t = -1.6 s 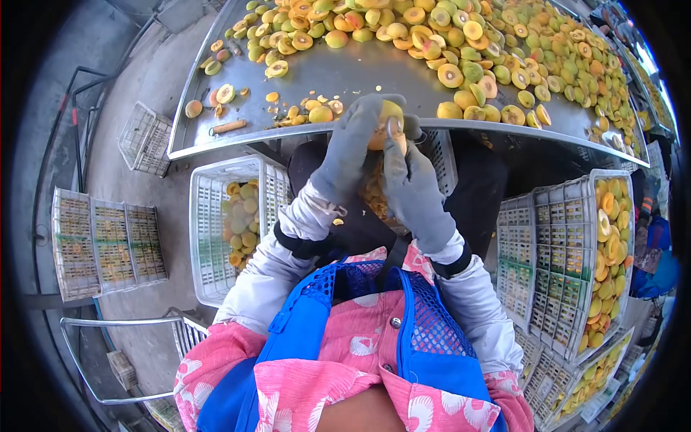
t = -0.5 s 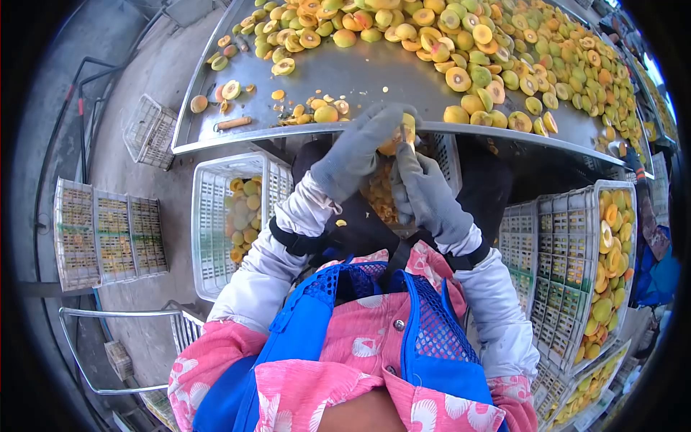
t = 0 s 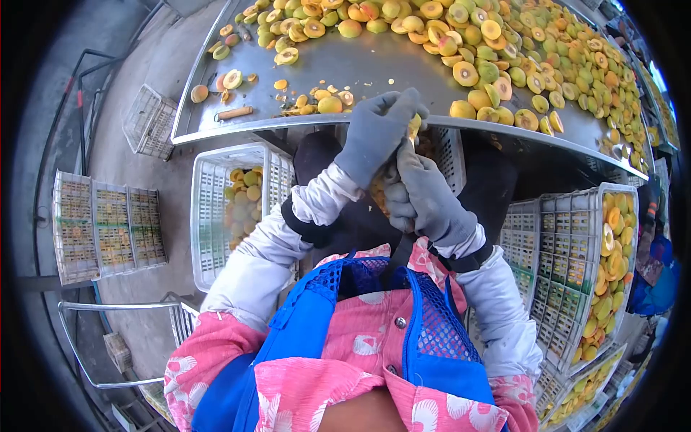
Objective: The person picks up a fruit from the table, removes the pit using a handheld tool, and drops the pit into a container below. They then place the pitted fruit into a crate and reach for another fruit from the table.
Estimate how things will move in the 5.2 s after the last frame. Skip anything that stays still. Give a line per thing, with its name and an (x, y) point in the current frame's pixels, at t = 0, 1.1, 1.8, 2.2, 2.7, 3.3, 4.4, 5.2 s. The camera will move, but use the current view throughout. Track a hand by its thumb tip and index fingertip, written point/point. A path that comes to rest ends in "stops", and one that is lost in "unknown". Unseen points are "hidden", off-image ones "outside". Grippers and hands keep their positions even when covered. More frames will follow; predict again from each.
wooden-handled pitting tool: (410, 144) hidden hidden (424, 174) (408, 162) (387, 189) (404, 133) (406, 142)
yellow-green peach half: (412, 126) (428, 128) (441, 133) (437, 134) (349, 142) hidden hidden hidden
yellow peach half: hidden hidden hidden hidden hidden (353, 44) (395, 118) (389, 116)
left hand: (410, 91)/(419, 111) (439, 100)/(438, 122) (448, 95)/(454, 117) (432, 95)/(456, 122) (332, 116)/(354, 122) (401, 128)/(401, 113) (395, 110)/(395, 95) (398, 100)/(399, 79)
right hand: (395, 144)/(394, 173) (419, 138)/(411, 173) (428, 140)/(420, 172) (433, 145)/(418, 181) (408, 162)/(402, 195) (394, 165)/(382, 195) (393, 144)/(398, 152) (391, 144)/(384, 162)

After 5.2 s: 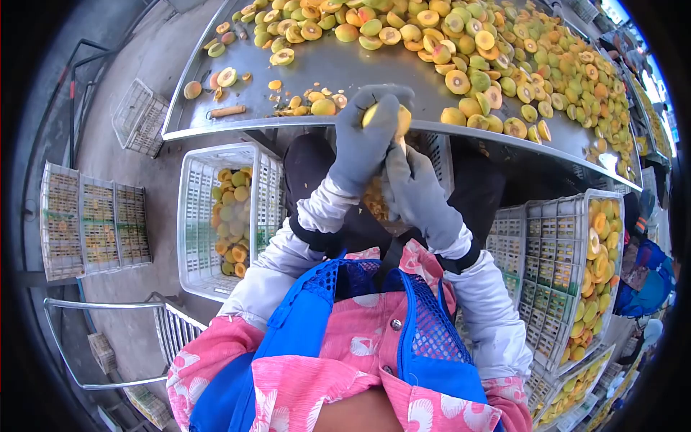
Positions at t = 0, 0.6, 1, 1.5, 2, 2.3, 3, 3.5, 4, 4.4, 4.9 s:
wooden-handled pitting tool: (402, 145) (391, 165) (391, 167) (381, 179) (411, 179) (404, 171) (411, 157) (409, 170) (390, 175) (408, 142) (424, 116)
yellow peach half: (389, 119) (406, 140) (394, 137) hidden hidden hidden hidden hidden hidden hidden hidden
yellow peach half: (370, 42) (370, 42) (370, 42) (370, 42) (390, 58) (403, 70) (402, 134) (403, 141) (367, 142) hidden hidden
yellow peach half: (390, 36) (390, 36) (390, 36) (390, 36) (390, 36) (390, 36) (390, 36) (390, 36) (390, 36) (390, 36) (406, 84)
peach pit with flesh: hidden hidden (393, 148) (384, 165) hidden hidden hidden hidden hidden hidden hidden
peach pit with flesh: hidden hidden hidden hidden hidden hidden hidden hidden (391, 156) (410, 132) hidden
left hand: (398, 104)/(399, 83) (411, 115)/(418, 132) (389, 115)/(405, 125) (369, 149)/(366, 118) (372, 44)/(368, 41) (397, 72)/(400, 72) (386, 109)/(415, 114) (408, 113)/(423, 118) (349, 122)/(370, 129) (363, 69)/(352, 54) (416, 79)/(415, 77)
right hand: (388, 146)/(379, 164) (401, 146)/(390, 186) (403, 156)/(390, 192) (388, 172)/(382, 205) (411, 182)/(400, 203) (396, 171)/(389, 190) (400, 162)/(385, 173) (398, 168)/(385, 185) (403, 166)/(391, 197) (413, 138)/(399, 161) (415, 122)/(406, 133)

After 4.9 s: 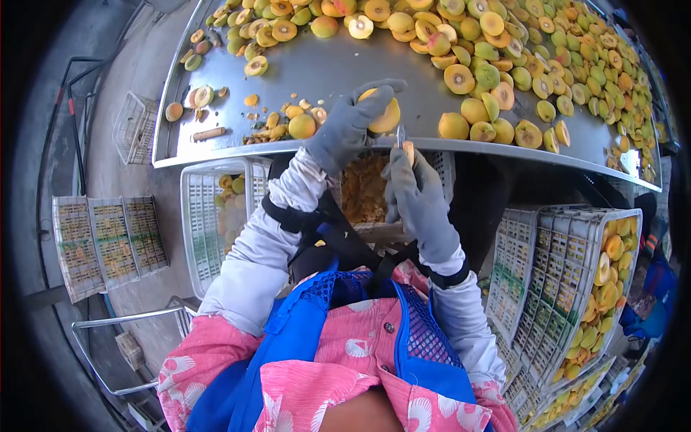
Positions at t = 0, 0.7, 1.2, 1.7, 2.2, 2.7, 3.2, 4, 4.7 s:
wooden-handled pitting tool: (406, 148) (370, 222) (368, 228) (403, 163) (435, 108) (386, 191) (388, 207) (354, 210) (371, 200)
yellow peach half: (380, 111) (360, 204) hidden hidden hidden hidden hidden hidden hidden
yellow peach half: (361, 27) (361, 27) (361, 27) (363, 23) (391, 111) (354, 178) (370, 190) (374, 187) (220, 195)
left hand: (393, 101)/(396, 93) (341, 167)/(378, 173) (242, 180)/(241, 173) (369, 28)/(349, 24) (397, 103)/(401, 80) (355, 169)/(373, 152) (352, 166)/(378, 161) (370, 159)/(394, 173) (236, 178)/(227, 172)
right hand: (394, 159)/(385, 170) (354, 222)/(349, 234) (380, 213)/(366, 249) (406, 166)/(394, 192) (413, 109)/(411, 112) (370, 190)/(385, 177) (372, 223)/(378, 221) (369, 203)/(359, 245) (379, 187)/(369, 223)

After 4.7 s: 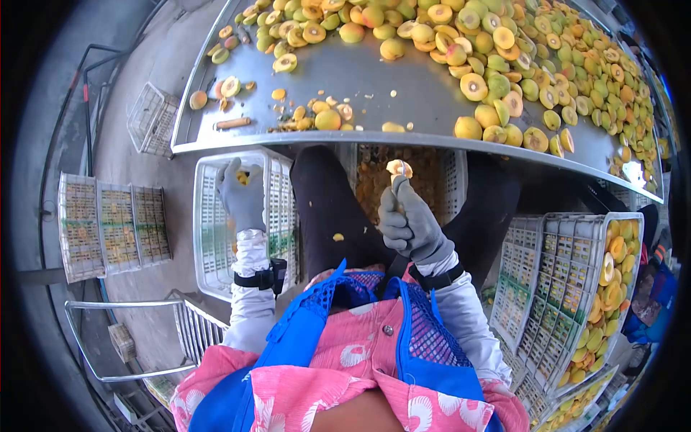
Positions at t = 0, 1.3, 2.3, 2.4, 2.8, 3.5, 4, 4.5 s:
wooden-handled pitting tool: (395, 185) (422, 160) (389, 182) (393, 192) (426, 169) (470, 135) (423, 166) (413, 196)
yellow peach half: (392, 49) (411, 138) (373, 151) (319, 155) hidden hidden hidden hidden
yellow peach half: (473, 87) (473, 87) (473, 87) (473, 87) (473, 87) (446, 103) (419, 152) (405, 168)
left hand: (260, 163)/(252, 156) (403, 112)/(430, 115) (346, 129)/(382, 136) (289, 140)/(311, 138) (403, 139)/(390, 101) (450, 105)/(448, 96) (407, 125)/(429, 124) (411, 142)/(431, 149)
right hand: (403, 173)/(393, 206) (407, 168)/(406, 167) (392, 187)/(381, 220) (397, 195)/(386, 228) (390, 189)/(380, 221) (467, 138)/(454, 158) (409, 175)/(404, 180) (402, 195)/(389, 208)

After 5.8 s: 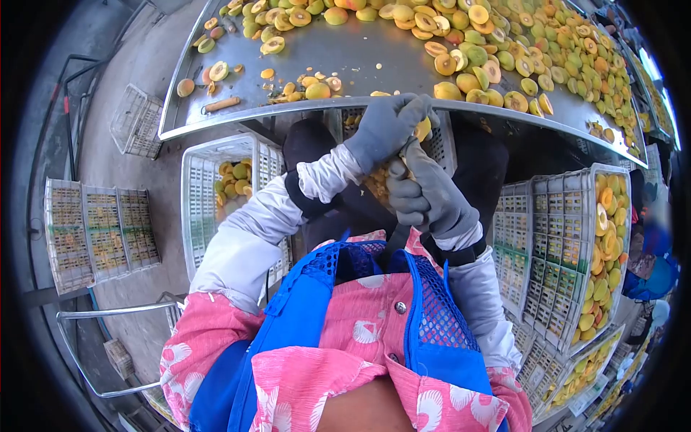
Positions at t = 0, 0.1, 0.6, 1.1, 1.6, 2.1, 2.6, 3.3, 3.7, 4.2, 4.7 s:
wooden-handled pitting tool: (408, 168) (405, 164) (393, 154) (471, 131) (454, 92) (405, 133) (401, 133) (408, 141) (417, 136) (397, 154) (387, 167)
yellow peach half: (445, 65) (445, 65) (445, 65) (458, 64) (428, 88) (389, 118) (389, 112) (387, 100) (401, 102) (414, 122) hidden
left hand: (423, 100)/(427, 117) (419, 96)/(433, 119) (288, 115)/(275, 106) (452, 73)/(445, 54) (433, 75)/(441, 67) (377, 91)/(396, 88) (355, 85)/(387, 68) (407, 93)/(414, 67) (423, 85)/(438, 91) (413, 78)/(430, 115) (279, 113)/(271, 108)
right hand: (412, 135)/(405, 174) (411, 135)/(405, 174) (399, 148)/(390, 182) (471, 131)/(460, 147) (449, 97)/(434, 111) (398, 142)/(402, 144) (390, 139)/(388, 144) (399, 138)/(388, 164) (411, 130)/(397, 162) (410, 131)/(398, 177) (394, 152)/(384, 191)

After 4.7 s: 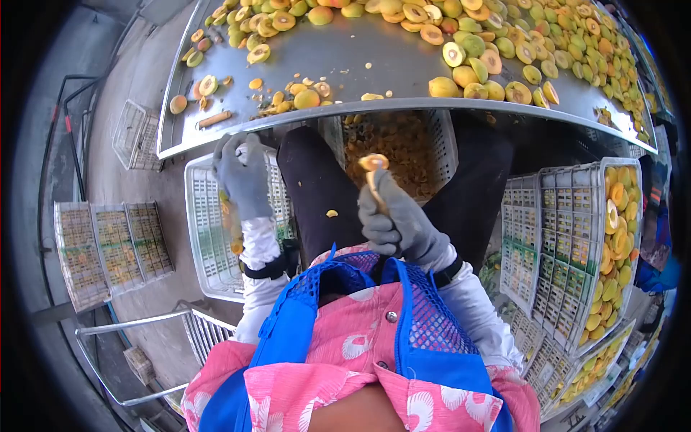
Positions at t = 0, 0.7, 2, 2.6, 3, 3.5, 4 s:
wooden-handled pitting tool: (374, 185) (446, 147) (425, 113) (410, 139) (401, 155) (397, 159) (476, 150)
yellow peach half: (443, 87) (423, 64) (418, 100) (404, 107) (418, 129) hidden hidden
left hand: (263, 132)/(254, 127) (437, 71)/(432, 55) (419, 74)/(433, 82) (423, 101)/(414, 105) (414, 96)/(432, 117) (254, 138)/(247, 135) (459, 79)/(472, 61)
right hand: (381, 167)/(372, 210) (452, 141)/(440, 162) (416, 124)/(400, 146) (412, 131)/(398, 170) (418, 138)/(401, 179) (407, 150)/(399, 180) (482, 144)/(469, 158)

